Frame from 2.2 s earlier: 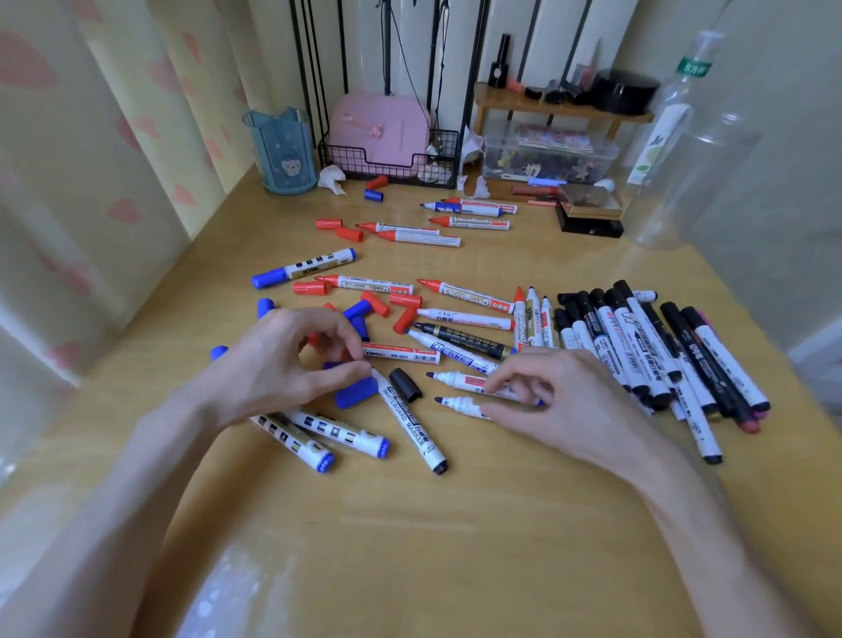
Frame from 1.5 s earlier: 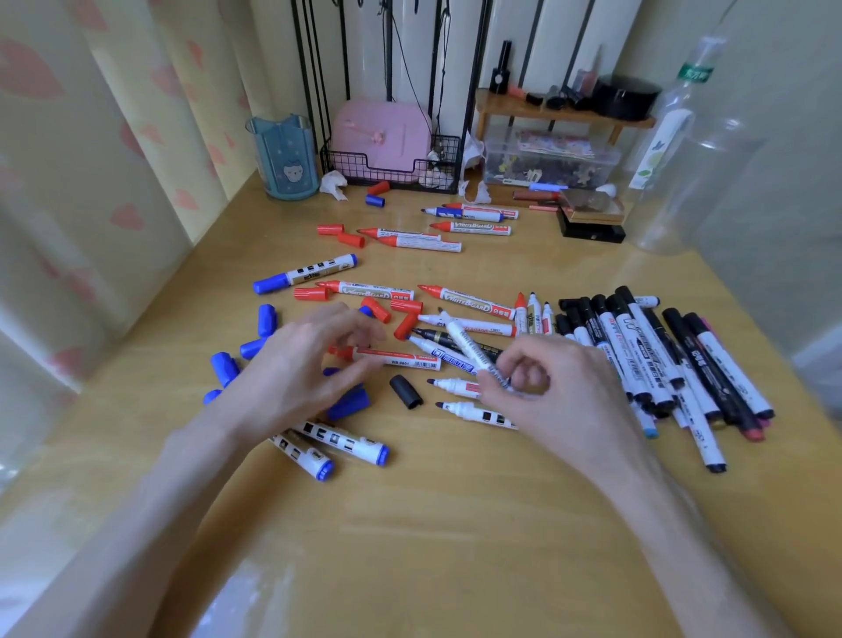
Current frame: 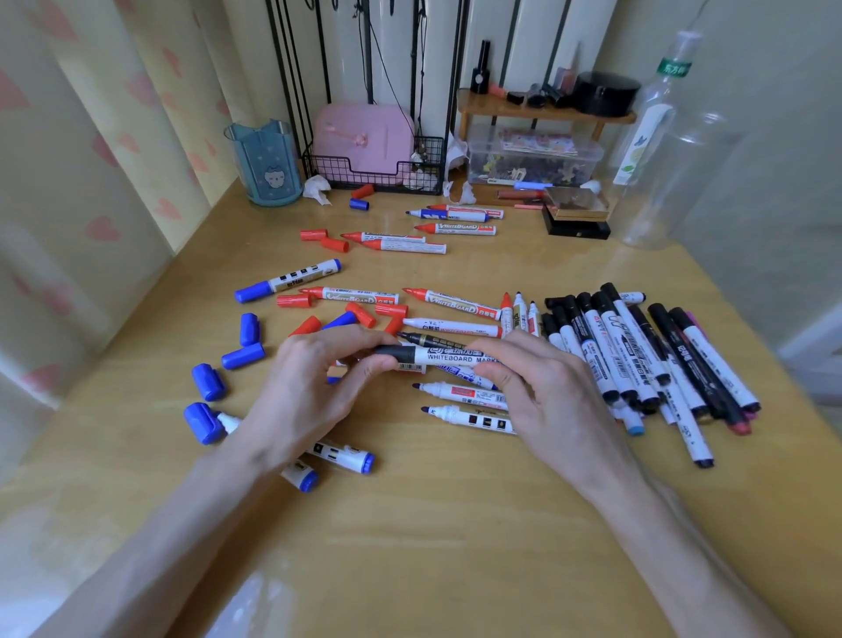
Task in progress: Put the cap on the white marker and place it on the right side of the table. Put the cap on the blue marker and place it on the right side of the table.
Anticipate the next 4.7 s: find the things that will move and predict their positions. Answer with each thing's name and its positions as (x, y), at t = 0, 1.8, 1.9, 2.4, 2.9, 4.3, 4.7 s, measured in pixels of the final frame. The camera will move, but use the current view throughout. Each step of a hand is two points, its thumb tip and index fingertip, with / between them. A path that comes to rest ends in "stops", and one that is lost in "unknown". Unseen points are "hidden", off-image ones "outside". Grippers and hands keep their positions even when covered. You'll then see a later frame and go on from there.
white whiteboard marker with black end: (458, 358) (429, 426) (428, 430) (436, 451) stops
black marker cap: (396, 354) (387, 384) (386, 391) (384, 404) stops
blue marker with white and gold barrel: (478, 421) (478, 421) (478, 421) (478, 421) (478, 421) (488, 396) (487, 381)
blue marker cap: hidden (332, 386) (332, 386) (332, 386) (332, 386) (348, 359) (382, 365)
left hand: (390, 355)/(396, 340) (374, 390)/(374, 372) (393, 395)/(389, 369) (362, 362)/(371, 351) (350, 354)/(358, 346) (340, 369)/(338, 365) (375, 376)/(378, 369)
right hand: (489, 361)/(475, 343) (426, 441)/(460, 439) (422, 445)/(454, 439) (490, 400)/(497, 400) (522, 383)/(509, 385) (467, 400)/(477, 382) (474, 380)/(473, 367)

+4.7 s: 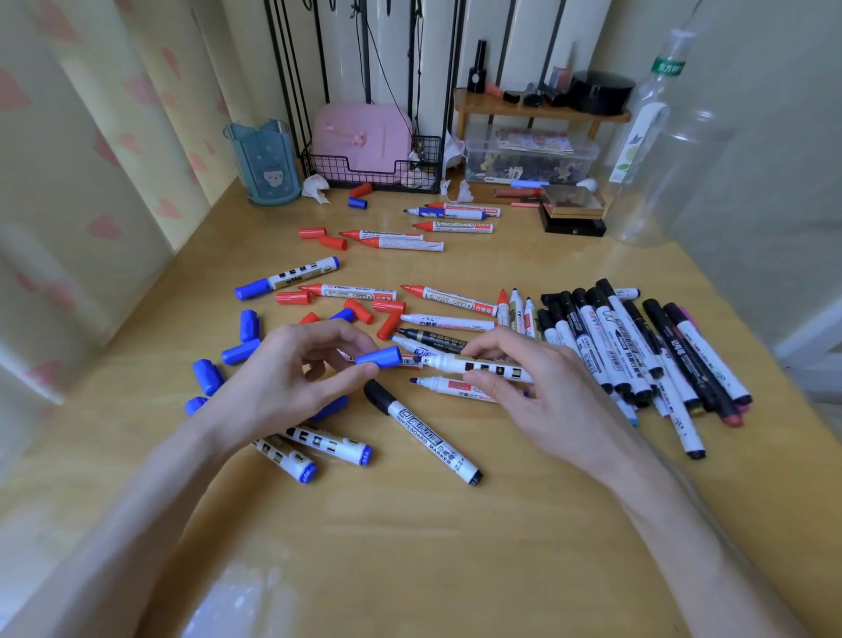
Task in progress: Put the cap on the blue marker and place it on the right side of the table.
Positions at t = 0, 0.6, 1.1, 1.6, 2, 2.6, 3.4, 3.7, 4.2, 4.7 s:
blue marker with white and gold barrel: (479, 368) (464, 373) (451, 366) (481, 363) (593, 322) (577, 333) (565, 338) (555, 338) hidden hidden
blue marker cap: (379, 358) (406, 367) (410, 362) (422, 328) (568, 289) (558, 306) (546, 311) (539, 311) hidden hidden
blue marker with white and gold barrel: (529, 318) (529, 318) (529, 318) (529, 318) (529, 318) (529, 318) (529, 318) (529, 318) (529, 318) (488, 307)
blue marker with white and gold barrel: (517, 313) (517, 313) (517, 313) (517, 313) (517, 313) (517, 313) (492, 334) (479, 328) (465, 306) (465, 306)
uncapped red marker: (503, 309) (503, 309) (503, 309) (503, 309) (503, 309) (522, 311) hidden hidden hidden (452, 313)
uncapped red marker: (450, 299) (450, 299) (450, 299) (450, 299) (450, 299) (450, 299) (409, 283) (410, 281) (407, 288) (407, 288)
left hand: (373, 369)/(375, 362) (402, 366)/(406, 358) (403, 359)/(406, 356) (395, 342)/(406, 305) (424, 346)/(438, 337) (529, 364)/(539, 342) (509, 363)/(513, 335) (490, 358)/(501, 339) (471, 327)/(486, 322) (365, 322)/(387, 317)
right hand: (470, 372)/(468, 360) (450, 376)/(446, 357) (455, 365)/(447, 347) (456, 357)/(463, 345) (579, 309)/(593, 301) (563, 329)/(581, 318) (548, 335)/(565, 326) (539, 335)/(555, 323) (498, 339)/(506, 335) (478, 317)/(498, 325)

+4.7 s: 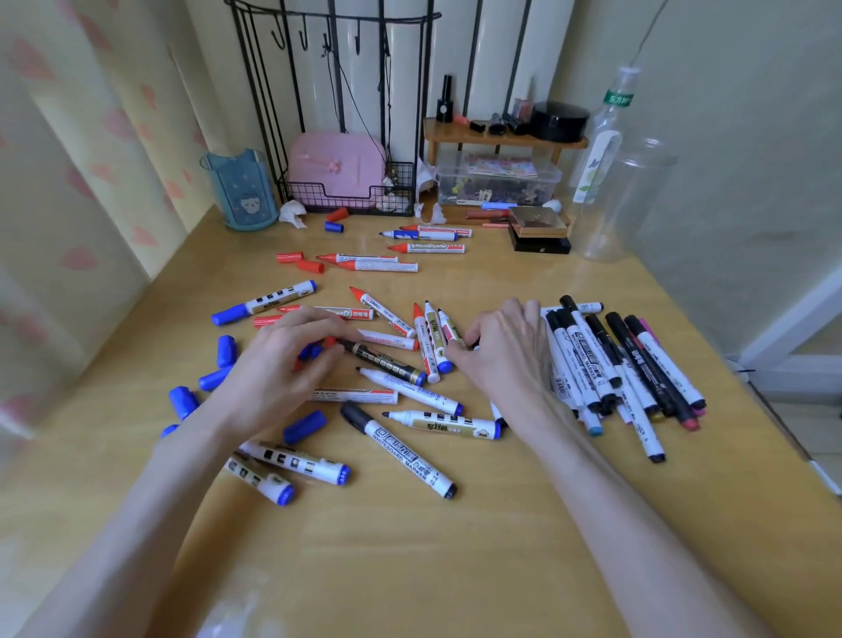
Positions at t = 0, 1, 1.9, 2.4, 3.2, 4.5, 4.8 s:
blue marker with white and gold barrel: (450, 329) (424, 346) (391, 361) (391, 369) (382, 365) (491, 355) hidden
blue marker cap: (304, 428) (304, 428) (338, 367) (351, 373) (357, 363) (488, 326) hidden
left hand: (340, 345)/(362, 339) (316, 366)/(329, 347) (348, 380)/(350, 363) (361, 384)/(363, 370) (369, 367)/(374, 354) (340, 346)/(349, 321) (337, 343)/(346, 325)
right hand: (450, 336)/(470, 342) (437, 346)/(450, 341) (436, 360)/(422, 349) (429, 368)/(416, 353) (438, 373)/(415, 339) (488, 349)/(499, 329) (464, 347)/(477, 330)

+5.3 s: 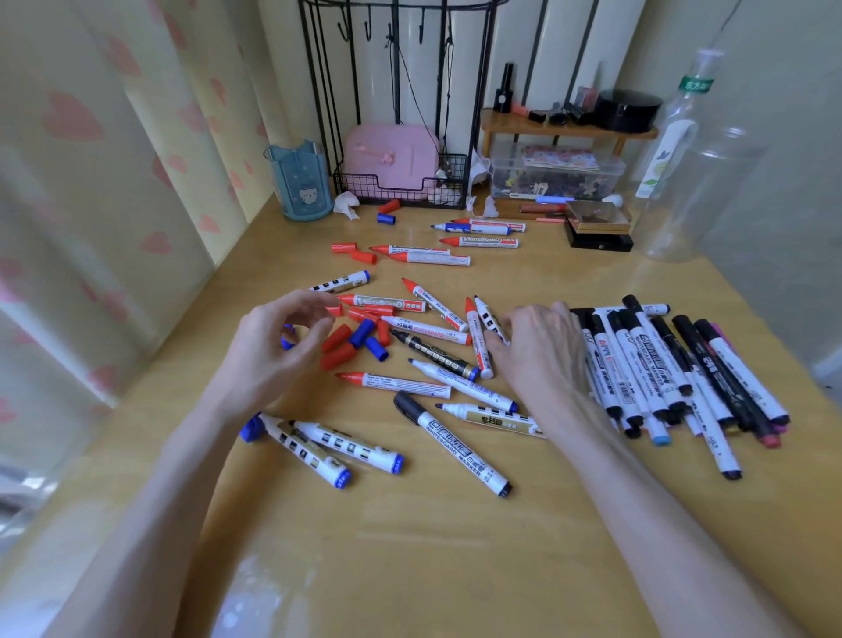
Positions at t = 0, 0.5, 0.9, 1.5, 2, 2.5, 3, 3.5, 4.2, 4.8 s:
blue marker with white and gold barrel: (491, 321) (457, 313) (436, 329) (440, 346) (451, 346) (463, 351) (458, 347) (489, 354) (592, 349) (596, 374)
blue marker cap: (282, 361) (282, 361) (282, 357) (372, 339) (389, 345) (409, 349) (416, 344) (439, 328) (574, 322) (574, 326)
left hand: (327, 321)/(340, 307) (257, 317)/(273, 309) (288, 367)/(278, 355) (371, 348)/(376, 337) (397, 356)/(401, 345) (421, 354)/(419, 343) (425, 345)/(422, 339) (435, 341)/(435, 309) (446, 355)/(452, 336) (375, 335)/(386, 328)
right hand: (490, 324)/(512, 326) (456, 315)/(469, 312) (441, 335)/(450, 325) (467, 358)/(451, 338) (468, 357)/(453, 338) (481, 359)/(463, 333) (513, 360)/(470, 321) (463, 347)/(476, 337) (582, 331)/(599, 325) (488, 360)/(492, 352)

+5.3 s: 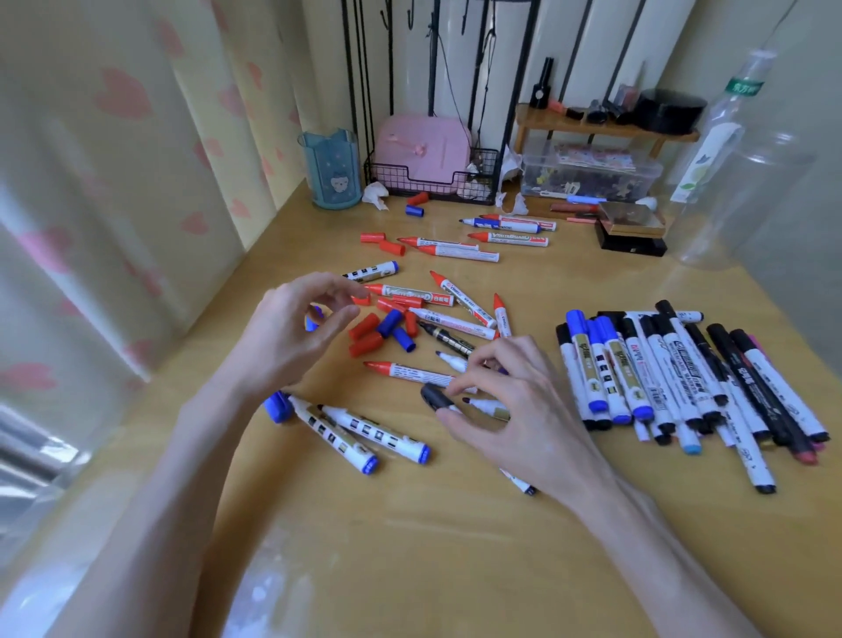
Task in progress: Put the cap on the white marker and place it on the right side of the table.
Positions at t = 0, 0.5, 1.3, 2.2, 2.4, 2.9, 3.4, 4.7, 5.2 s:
blue marker with white and gold barrel: (376, 434) (398, 401) (441, 352) (481, 337) (491, 341) (497, 349) (494, 351) (645, 337) (641, 347)
blue marker cap: (281, 365) (281, 365) (345, 302) (414, 332) (419, 332) (433, 338) (440, 341) (629, 307) (628, 319)
left hand: (355, 308)/(366, 300) (309, 305)/(314, 297) (360, 316)/(342, 309) (425, 343)/(423, 327) (433, 340)/(424, 327) (439, 342)/(442, 336) (443, 343)/(445, 340) (551, 350)/(551, 315) (523, 344)/(526, 315)
right hand: (444, 411)/(453, 397) (402, 411)/(419, 409) (447, 360)/(456, 352) (496, 348)/(486, 325) (499, 352)/(489, 329) (495, 358)/(486, 332) (501, 358)/(490, 328) (635, 331)/(651, 346) (647, 327)/(658, 329)

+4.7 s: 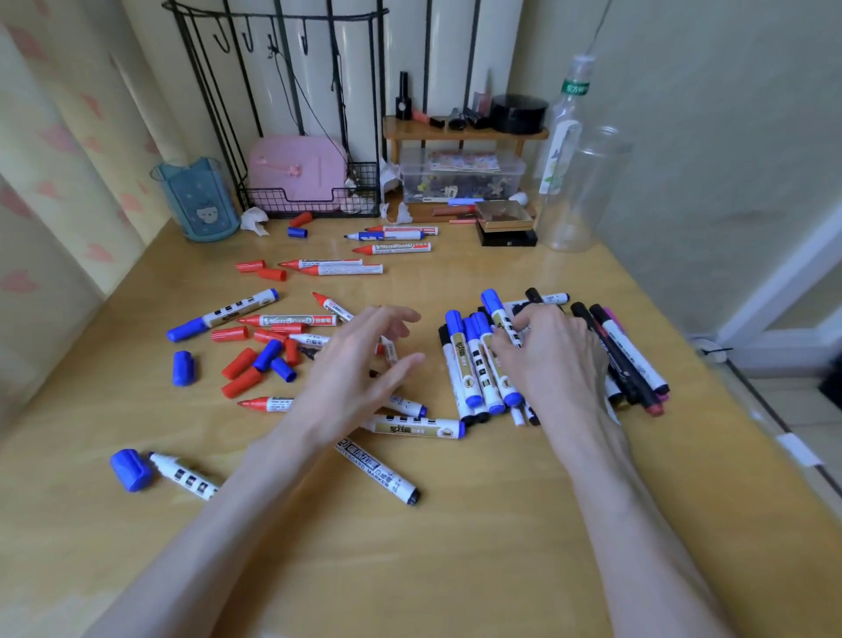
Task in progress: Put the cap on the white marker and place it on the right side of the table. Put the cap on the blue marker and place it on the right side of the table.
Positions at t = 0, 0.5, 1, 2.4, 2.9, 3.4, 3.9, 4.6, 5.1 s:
blue marker with white and gold barrel: (509, 328) (507, 337) (511, 356) (511, 356) (511, 356) (511, 356) (511, 356) (511, 356) hidden
blue marker with white and gold barrel: (185, 478) (185, 478) (185, 478) (297, 375) (362, 349) (361, 356) (358, 361) (347, 362) (424, 334)
blue marker cap: (130, 470) (130, 470) (130, 470) (162, 437) (292, 347) (309, 360) (314, 365) (314, 362) (397, 293)
left hand: (421, 356)/(418, 321) (394, 354)/(394, 326) (235, 349)/(243, 326) (175, 454)/(184, 426) (298, 358)/(304, 357) (313, 366)/(317, 356) (321, 368)/(324, 357) (316, 362)/(317, 358) (381, 314)/(384, 268)
right hand: (500, 323)/(518, 335) (509, 318)/(521, 318) (383, 354)/(381, 340) (322, 384)/(342, 383) (393, 358)/(384, 339) (399, 361)/(380, 342) (391, 365)/(374, 345) (394, 366)/(370, 338) (421, 336)/(432, 330)

